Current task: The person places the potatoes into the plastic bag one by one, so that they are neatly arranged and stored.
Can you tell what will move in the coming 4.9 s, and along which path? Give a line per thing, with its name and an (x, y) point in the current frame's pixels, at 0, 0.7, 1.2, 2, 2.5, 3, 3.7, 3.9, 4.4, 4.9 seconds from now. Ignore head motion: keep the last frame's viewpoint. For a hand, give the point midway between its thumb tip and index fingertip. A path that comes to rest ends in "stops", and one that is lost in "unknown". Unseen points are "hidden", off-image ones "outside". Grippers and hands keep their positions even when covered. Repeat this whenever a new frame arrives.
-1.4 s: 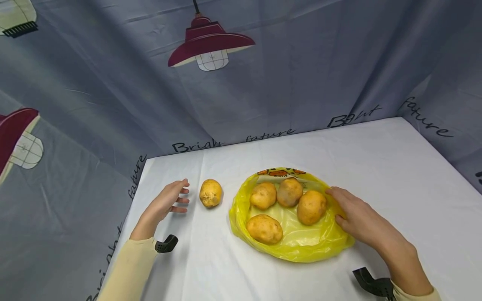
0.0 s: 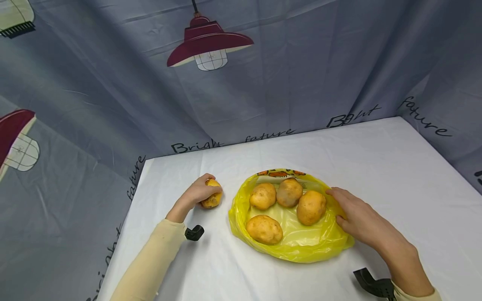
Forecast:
yellow potato: (211, 194) (210, 193) (223, 191) (262, 197) (297, 216) (311, 239) (313, 244) stops
left hand: (224, 184) (222, 182) (238, 180) (280, 193) (314, 216) (327, 242) (329, 248) stops

